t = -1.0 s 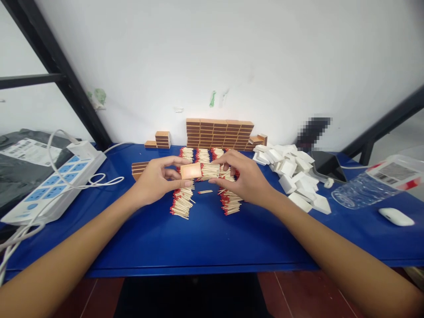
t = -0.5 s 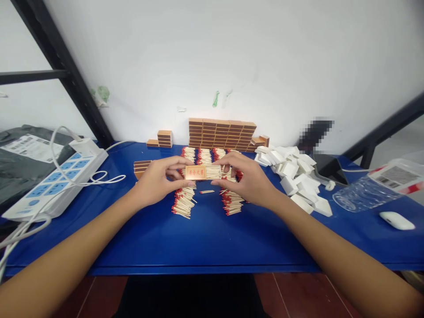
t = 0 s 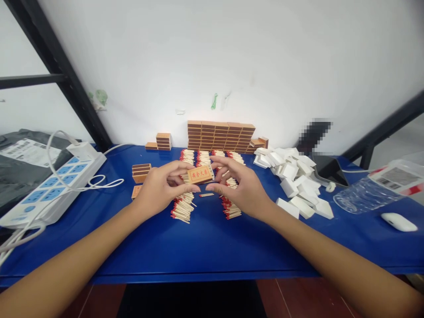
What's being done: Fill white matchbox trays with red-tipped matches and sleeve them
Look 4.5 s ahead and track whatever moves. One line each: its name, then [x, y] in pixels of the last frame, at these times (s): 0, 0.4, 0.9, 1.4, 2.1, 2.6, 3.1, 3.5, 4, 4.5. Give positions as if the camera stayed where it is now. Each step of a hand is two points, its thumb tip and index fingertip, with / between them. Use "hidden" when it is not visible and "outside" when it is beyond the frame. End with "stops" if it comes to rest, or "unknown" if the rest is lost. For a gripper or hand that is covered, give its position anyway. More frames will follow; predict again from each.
orange matchbox sleeve: [200, 174] [196, 171] [196, 167] [141, 138] [151, 141] stops
white matchbox tray: [288, 208] [288, 208] [288, 208] [288, 208] [288, 208] [288, 208] [288, 208] [288, 208] [268, 180] [200, 184]
left hand: [201, 189]/[193, 170] [200, 185]/[189, 169] [196, 179]/[189, 161] [144, 141]/[138, 136] [150, 142]/[139, 137] [144, 200]/[142, 187] [167, 185]/[162, 182] [185, 169]/[181, 171] [191, 184]/[192, 174] [193, 193]/[194, 177]
right hand: [206, 186]/[208, 160] [200, 202]/[204, 157] [203, 202]/[199, 159] [219, 175]/[213, 169] [216, 180]/[214, 179] [214, 187]/[215, 187] [248, 163]/[250, 166] [280, 199]/[279, 188] [265, 177]/[255, 169] [210, 195]/[209, 182]

